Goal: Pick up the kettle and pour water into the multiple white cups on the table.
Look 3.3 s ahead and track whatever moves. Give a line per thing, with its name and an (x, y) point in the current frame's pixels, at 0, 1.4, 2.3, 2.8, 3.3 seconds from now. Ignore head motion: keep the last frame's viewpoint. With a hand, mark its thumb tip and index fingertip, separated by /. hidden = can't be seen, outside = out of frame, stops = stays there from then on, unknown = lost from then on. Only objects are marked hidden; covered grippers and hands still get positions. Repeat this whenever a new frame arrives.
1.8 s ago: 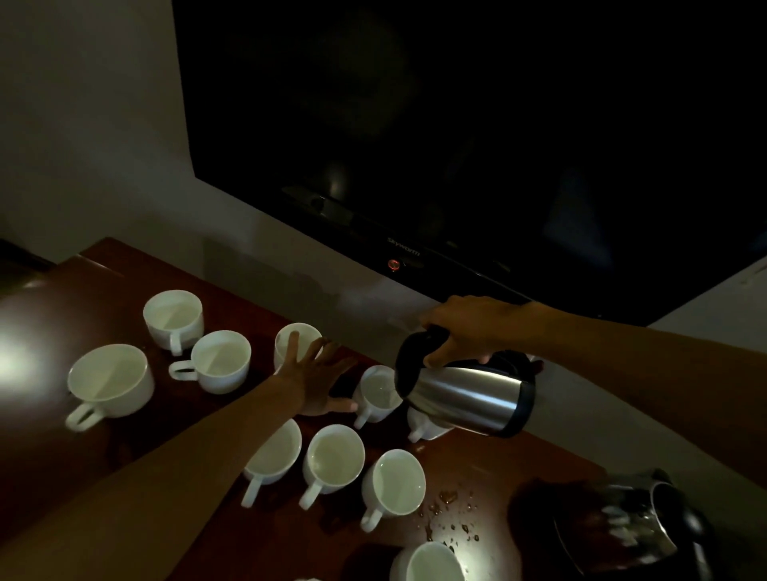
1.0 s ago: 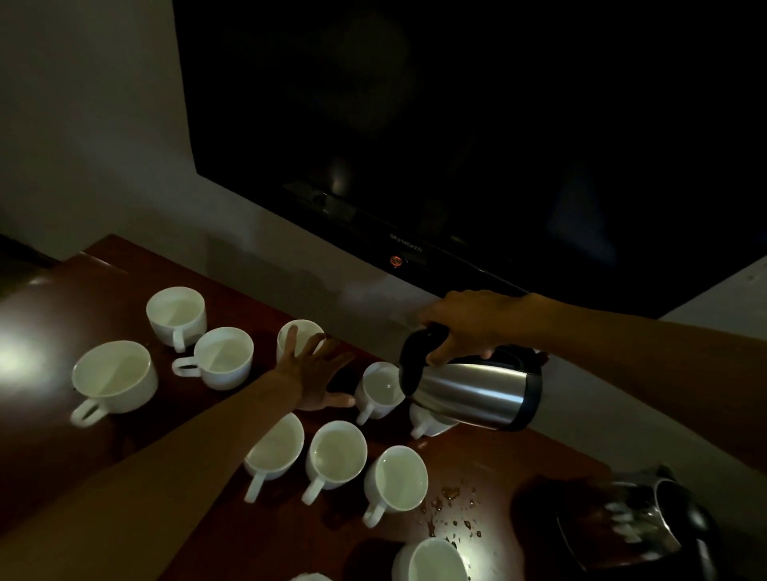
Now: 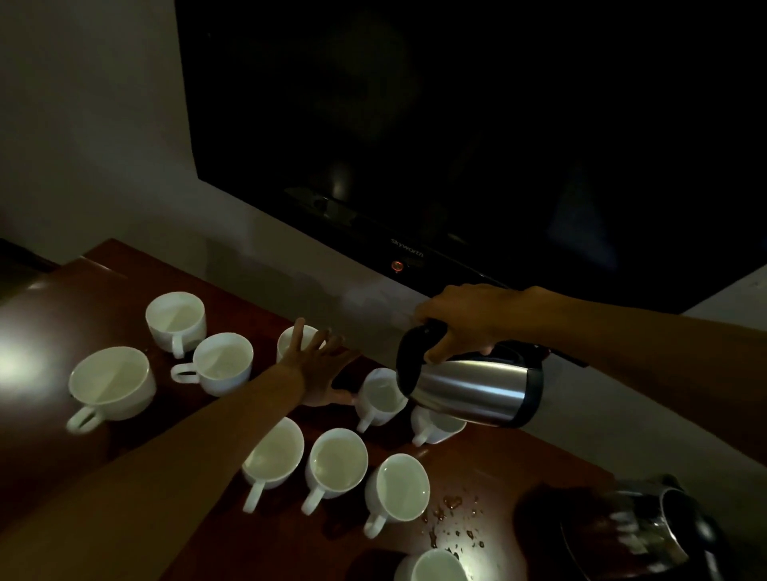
small brushed steel kettle: (471, 380) (481, 396) (483, 402) (564, 496) (601, 522)
left hand: (357, 394)/(360, 342) (360, 398)/(367, 346) (370, 405)/(375, 351) (454, 428)/(461, 365) (527, 477)/(526, 409)
right hand: (427, 354)/(430, 334) (440, 368)/(449, 348) (457, 362)/(466, 344) (575, 436)/(600, 434) (616, 492)/(634, 496)

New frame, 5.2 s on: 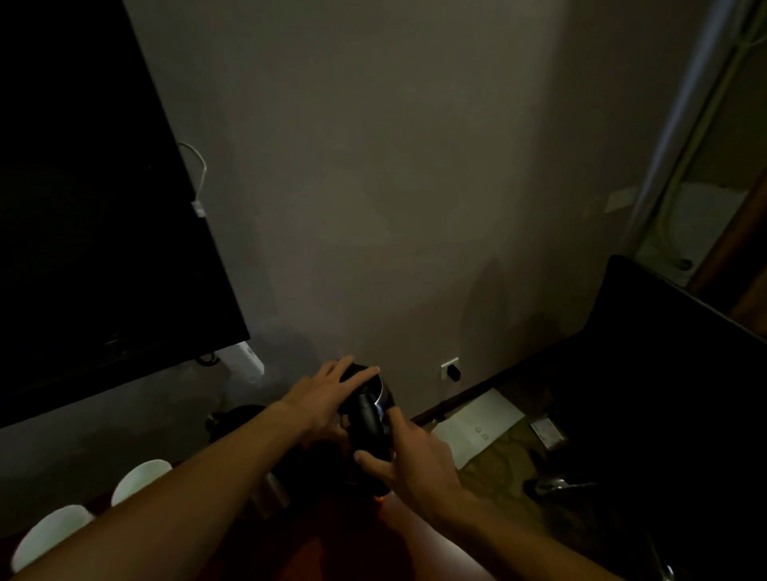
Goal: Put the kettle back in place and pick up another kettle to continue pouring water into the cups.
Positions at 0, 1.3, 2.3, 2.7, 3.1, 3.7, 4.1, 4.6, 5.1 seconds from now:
large shiny kettle with orange switch: (362, 431) (355, 416) (355, 408) (350, 408) (338, 411) (328, 432) (183, 554) outside outside
left hand: (348, 433)/(376, 364) (346, 433)/(380, 366) (344, 428)/(383, 362) (338, 423)/(370, 353) (328, 423)/(355, 346) (317, 428)/(347, 310) (127, 528)/(165, 355) outside outside
right hand: (354, 450)/(373, 416) (347, 421)/(369, 402) (345, 416)/(368, 397) (341, 410)/(364, 393) (332, 408)/(355, 392) (336, 413)/(374, 395) (199, 527)/(256, 488) outside outside

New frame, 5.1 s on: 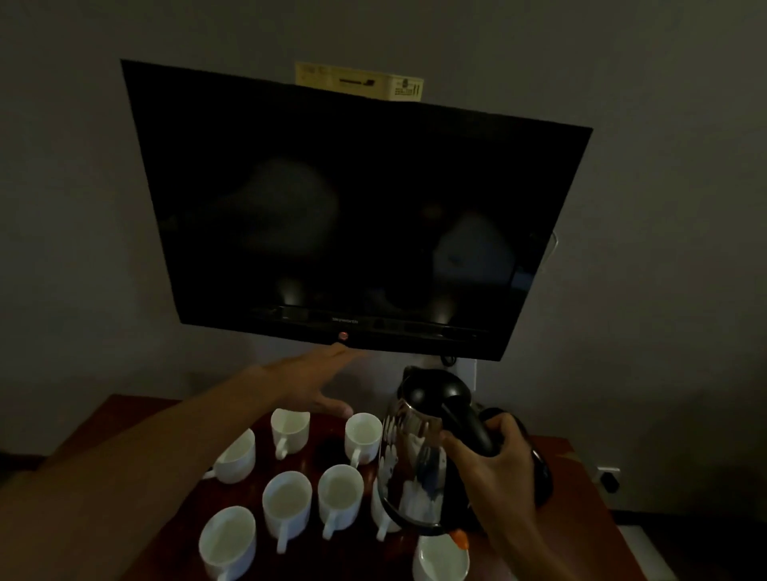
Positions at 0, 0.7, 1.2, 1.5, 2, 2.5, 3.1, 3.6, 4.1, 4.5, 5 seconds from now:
large shiny kettle with orange switch: (429, 455) (407, 448) (392, 442) (389, 443) (391, 447) (389, 451) (389, 457) (389, 504) (377, 577) (366, 578) outside
left hand: (353, 413)/(368, 348) (344, 388)/(362, 339) (333, 379)/(350, 336) (327, 378)/(343, 336) (328, 379)/(343, 337) (328, 378)/(343, 335) (325, 382)/(340, 336) (323, 420)/(341, 365) (300, 470)/(325, 407) (276, 475)/(300, 411) (282, 461)/(308, 404)
right hand: (438, 438)/(470, 436) (416, 430)/(445, 427) (398, 419)/(425, 413) (393, 417)/(418, 408) (393, 420)/(417, 407) (393, 422)/(417, 412) (397, 432)/(425, 424) (403, 481)/(433, 468) (378, 532)/(407, 511) (367, 524)/(392, 500) (366, 525)/(393, 503)

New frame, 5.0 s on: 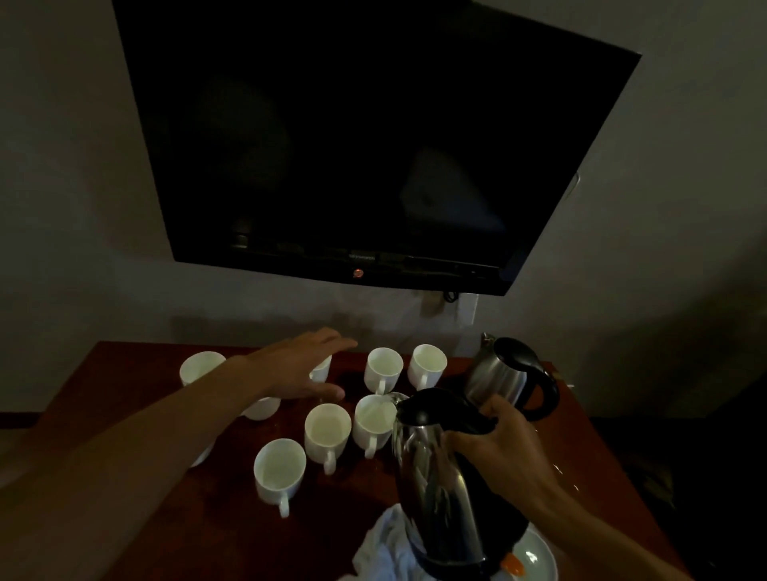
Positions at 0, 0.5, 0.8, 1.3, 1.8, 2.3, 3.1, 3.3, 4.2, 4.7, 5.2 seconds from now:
large shiny kettle with orange switch: (453, 484) (447, 495) (442, 489) (440, 489) (438, 491) (432, 482) (395, 482) (384, 491) (378, 492) stops
left hand: (345, 393)/(358, 338) (337, 394)/(350, 341) (334, 392)/(348, 340) (328, 397)/(342, 346) (313, 403)/(329, 356) (311, 407)/(325, 360) (297, 411)/(312, 359) (285, 413)/(300, 361) (279, 421)/(293, 371) stops
right hand: (443, 439)/(465, 419) (438, 444)/(462, 428) (433, 440)/(456, 421) (430, 438)/(450, 418) (426, 441)/(448, 422) (424, 431)/(447, 416) (387, 433)/(414, 418) (375, 442)/(400, 423) (363, 441)/(388, 421) (362, 436)/(385, 417) (365, 435)/(386, 417)

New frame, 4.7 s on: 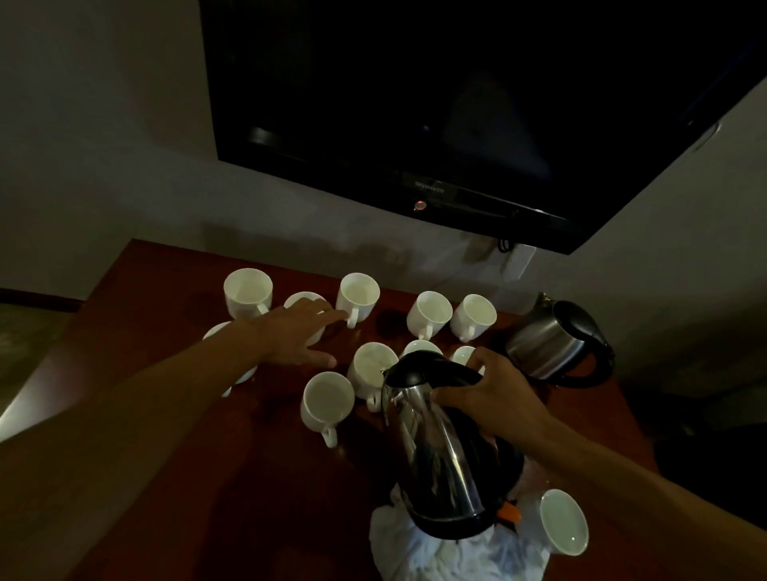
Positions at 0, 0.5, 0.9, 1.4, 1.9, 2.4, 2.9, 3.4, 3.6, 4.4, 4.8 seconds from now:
large shiny kettle with orange switch: (445, 447) (447, 447) (450, 449) (454, 449) (456, 435) (464, 389) (457, 319) (437, 299) (434, 302) (433, 302) (437, 309)
left hand: (334, 360)/(346, 310) (334, 361)/(346, 311) (332, 361)/(344, 311) (335, 361)/(348, 311) (343, 357)/(357, 308) (355, 322)/(366, 277) (347, 255)/(354, 222) (347, 251)/(352, 231) (348, 255)/(349, 230) (349, 265)/(357, 232) (346, 263)/(354, 233)
right hand: (433, 391)/(458, 375) (437, 391)/(461, 376) (438, 394)/(465, 378) (443, 397)/(471, 384) (460, 392)/(488, 382) (485, 351)/(512, 344) (473, 276)/(504, 276) (440, 253)/(469, 251) (436, 255)/(459, 253) (431, 256)/(450, 251) (432, 263)/(450, 256)

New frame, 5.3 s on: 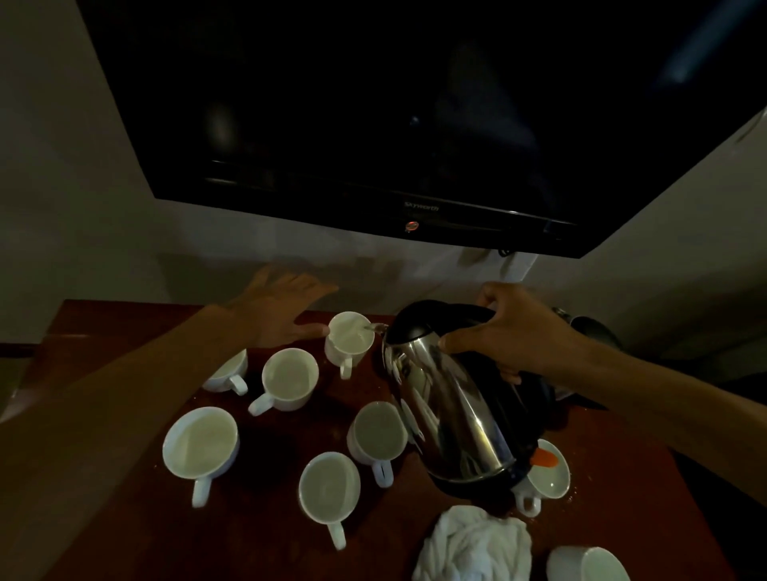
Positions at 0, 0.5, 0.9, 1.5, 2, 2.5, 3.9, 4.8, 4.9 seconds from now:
large shiny kettle with orange switch: (457, 399) (454, 400) (455, 402) (459, 401) (458, 401) (438, 390) (396, 476) (381, 485) (380, 483)
left hand: (328, 327)/(335, 280) (325, 331)/(331, 286) (322, 332)/(330, 286) (324, 329)/(331, 283) (327, 330)/(333, 285) (320, 324)/(326, 274) (222, 384)/(230, 304) (232, 354)/(248, 289) (233, 356)/(248, 290)
right hand: (443, 338)/(464, 329) (439, 338)/(457, 333) (440, 341)/(458, 325) (443, 342)/(462, 330) (441, 339)/(458, 321) (436, 338)/(468, 322) (369, 402)/(401, 367) (350, 409)/(384, 380) (351, 407)/(386, 384)

